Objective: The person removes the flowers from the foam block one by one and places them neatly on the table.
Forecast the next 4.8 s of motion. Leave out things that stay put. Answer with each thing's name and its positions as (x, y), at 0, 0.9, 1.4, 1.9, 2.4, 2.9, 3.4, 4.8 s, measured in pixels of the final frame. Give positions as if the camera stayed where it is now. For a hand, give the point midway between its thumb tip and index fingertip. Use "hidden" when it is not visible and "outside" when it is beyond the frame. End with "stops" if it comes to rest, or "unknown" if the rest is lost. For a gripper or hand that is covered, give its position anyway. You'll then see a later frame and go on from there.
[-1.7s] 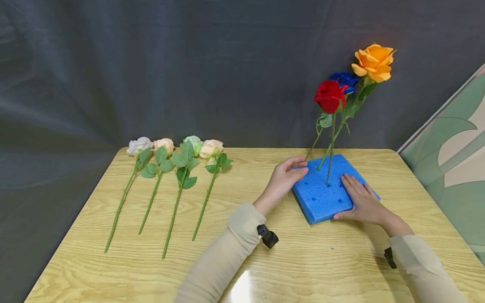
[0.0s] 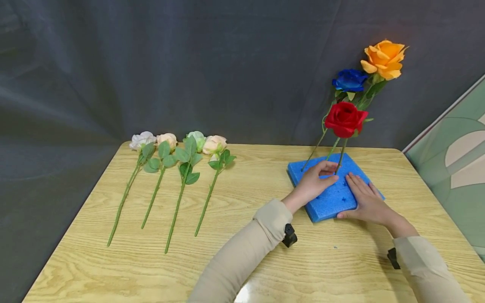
red rose: (346, 141) (312, 143) (311, 143) (290, 131) (287, 134) (292, 147) (288, 153) (261, 169)
left hand: (344, 171) (333, 169) (332, 167) (322, 156) (314, 158) (308, 167) (301, 172) (268, 184)

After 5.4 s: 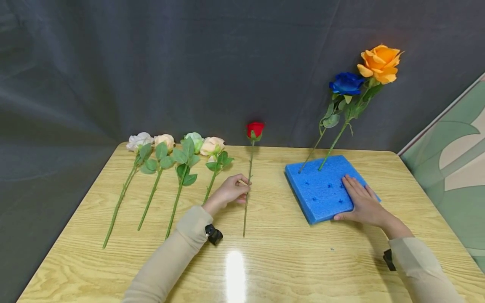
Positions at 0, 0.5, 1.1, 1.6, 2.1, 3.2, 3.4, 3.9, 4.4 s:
red rose: (250, 173) (243, 175) (239, 176) (239, 179) (242, 178) (244, 182) stops
left hand: (256, 187) (248, 186) (243, 189) (241, 191) (241, 193) (243, 188) (247, 180) (271, 169) (283, 170)
right hand: (343, 197) (344, 197) (343, 197) (344, 197) (344, 197) (357, 182) (367, 180) stops

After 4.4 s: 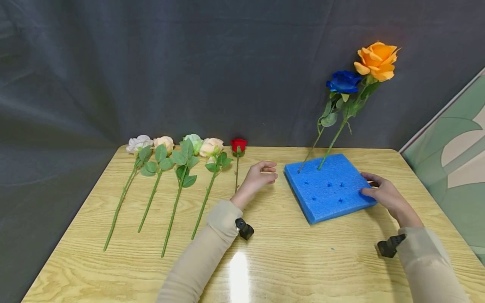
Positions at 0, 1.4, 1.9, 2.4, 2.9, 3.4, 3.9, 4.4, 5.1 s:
blue rose: (327, 120) (327, 120) (296, 128) (293, 128) (286, 127) (285, 126) (274, 126) (260, 126) (246, 130)
left hand: (282, 170) (304, 175) (303, 174) (302, 174) (301, 173) (300, 173) (299, 169) (292, 162) (275, 158)
right hand: (367, 181) (358, 178) (346, 182) (327, 189) (319, 196) (317, 198) (316, 199) unknown

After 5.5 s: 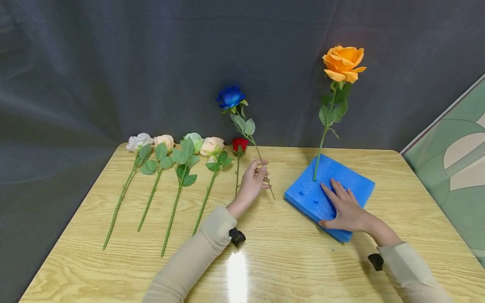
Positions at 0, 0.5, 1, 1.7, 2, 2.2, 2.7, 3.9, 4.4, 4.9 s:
blue rose: (251, 137) (262, 162) (262, 167) (261, 178) (261, 182) stops
left hand: (273, 165) (275, 185) (272, 188) (269, 192) (267, 194) (268, 196) (269, 194) (295, 166) (301, 166) (306, 168)

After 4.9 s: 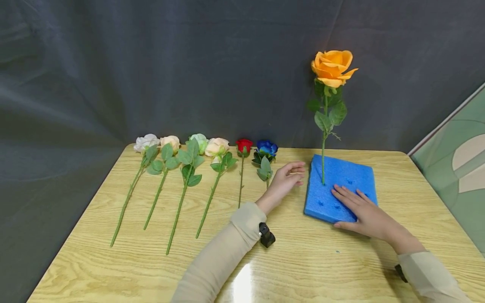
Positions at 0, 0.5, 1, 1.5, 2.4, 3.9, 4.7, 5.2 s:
orange rose: (326, 112) (326, 112) (326, 112) (326, 112) (322, 127) (291, 144) (280, 143) (280, 142)
left hand: (310, 168) (316, 169) (319, 169) (322, 169) (330, 171) (323, 174) stops
right hand: (337, 207) (343, 198) (346, 190) unknown

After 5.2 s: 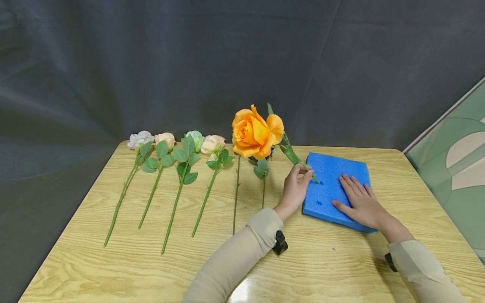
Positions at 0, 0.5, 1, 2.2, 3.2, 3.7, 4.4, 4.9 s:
orange rose: (278, 141) (272, 150) (246, 139) (261, 142) (270, 147) (278, 156) (286, 170) (289, 177)
blue foam block: (338, 191) (338, 191) (338, 191) (338, 191) (338, 189) (344, 185) (349, 183) (348, 183)
left hand: (318, 170) (316, 170) (300, 156) (292, 174) (291, 182) (294, 191) (297, 200) (296, 204)

